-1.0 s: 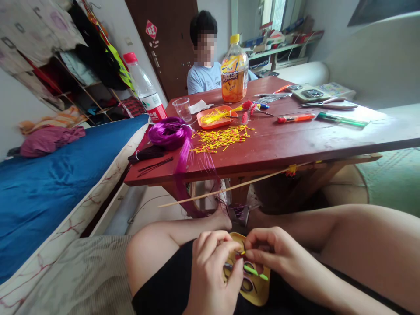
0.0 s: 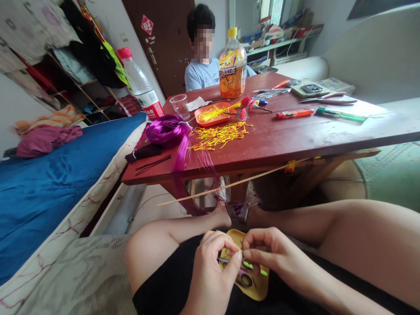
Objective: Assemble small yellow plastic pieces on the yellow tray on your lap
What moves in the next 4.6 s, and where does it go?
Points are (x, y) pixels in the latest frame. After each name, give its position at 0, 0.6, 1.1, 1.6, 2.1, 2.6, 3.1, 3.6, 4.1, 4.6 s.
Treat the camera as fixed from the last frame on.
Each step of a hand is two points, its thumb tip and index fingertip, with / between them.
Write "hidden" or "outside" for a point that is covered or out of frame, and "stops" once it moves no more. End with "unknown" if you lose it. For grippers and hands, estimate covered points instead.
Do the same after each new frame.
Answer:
small yellow stamen piece on thin wire: (241, 251) (239, 250) (240, 250) (241, 243) (238, 241) (238, 247) (239, 243) (239, 240) stops
left hand: (236, 252)/(238, 259) (238, 252)/(238, 257) (239, 254)/(240, 259) (242, 243)/(241, 249) (230, 243)/(234, 248) (240, 251)/(234, 254) (240, 255)/(233, 252) (241, 242)/(238, 245) (237, 239)/(239, 242) (238, 240)/(236, 245)
right hand: (238, 255)/(248, 259) (242, 254)/(246, 263) (242, 255)/(246, 265) (244, 245)/(243, 256) (246, 240)/(239, 248) (247, 243)/(238, 251) (249, 250)/(238, 254) (248, 241)/(241, 246) (250, 239)/(240, 248) (250, 238)/(241, 246)

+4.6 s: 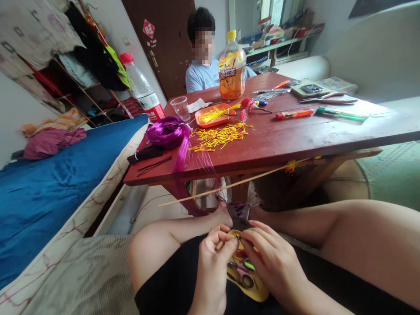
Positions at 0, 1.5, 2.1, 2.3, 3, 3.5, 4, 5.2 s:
left hand: (238, 239)/(236, 245) (240, 242)/(237, 245) (235, 239)/(240, 243) (237, 235)/(237, 241) (236, 242)/(237, 258) (234, 242)/(240, 255) (234, 240)/(239, 253) (240, 271)/(247, 282)
right hand: (249, 237)/(241, 246) (246, 250)/(238, 252) (247, 237)/(240, 244) (246, 240)/(237, 246) (241, 250)/(242, 258) (244, 248)/(242, 256) (243, 249)/(242, 259) (237, 247)/(236, 255)

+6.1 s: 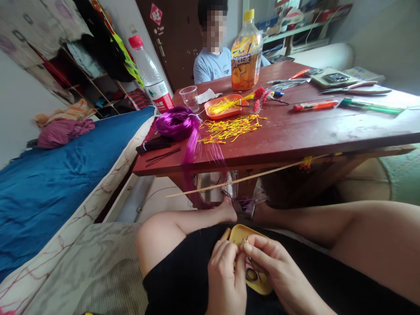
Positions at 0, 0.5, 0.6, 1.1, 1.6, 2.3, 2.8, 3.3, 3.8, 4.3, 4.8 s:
small yellow stamen piece on thin wire: (244, 243) (247, 259) (248, 261) (248, 248) (246, 254) (247, 249) (248, 258) (254, 252) (252, 255) stops
left hand: (240, 251)/(247, 268) (252, 279)/(248, 289) (250, 288)/(250, 295) (249, 257)/(252, 270) (241, 250)/(245, 266) (250, 258)/(253, 263) (257, 279)/(267, 277) (221, 260)/(228, 279) (240, 254)/(247, 267) (244, 260)/(250, 276) (244, 249)/(245, 267)
right hand: (243, 243)/(245, 256) (244, 262)/(250, 283) (244, 263)/(250, 281) (247, 253)/(249, 264) (241, 262)/(248, 274) (246, 251)/(250, 269) (249, 258)/(251, 272) (262, 252)/(255, 254) (257, 268)/(248, 272) (251, 273)/(251, 289) (251, 261)/(251, 270)

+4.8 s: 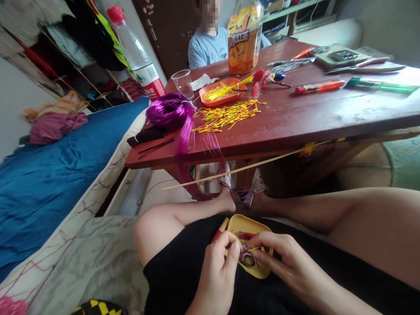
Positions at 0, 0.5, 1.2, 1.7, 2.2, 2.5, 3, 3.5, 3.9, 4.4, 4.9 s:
small yellow stamen piece on thin wire: (245, 248) (244, 249) (245, 249) (248, 250) (249, 251) (249, 255) (247, 256) (248, 254) (247, 252) stops
left hand: (239, 239)/(240, 256) (243, 240)/(245, 259) (241, 247)/(248, 264) (245, 242)/(247, 261) (243, 240)/(245, 262) (248, 247)/(249, 263) (248, 248)/(245, 268) (248, 246)/(248, 263) (244, 248)/(249, 266) (246, 245)/(250, 264) (246, 246)/(252, 265)
right hand: (246, 251)/(246, 259) (245, 254)/(246, 261) (246, 254)/(249, 266) (250, 253)/(252, 263) (251, 254)/(249, 262) (251, 257)/(254, 270) (245, 262)/(250, 268) (247, 256)/(249, 263) (248, 250)/(253, 263) (249, 253)/(251, 261) (252, 251)/(256, 263)

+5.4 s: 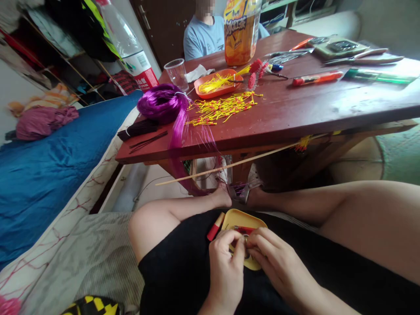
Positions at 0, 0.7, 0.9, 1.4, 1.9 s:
left hand: (242, 236)/(248, 250) (243, 235)/(244, 250) (242, 235)/(243, 251) (244, 239)/(246, 252) (237, 244)/(240, 247)
right hand: (250, 244)/(246, 256) (247, 243)/(245, 245) (248, 244)/(246, 251) (248, 245)/(246, 253) (252, 241)/(249, 244)

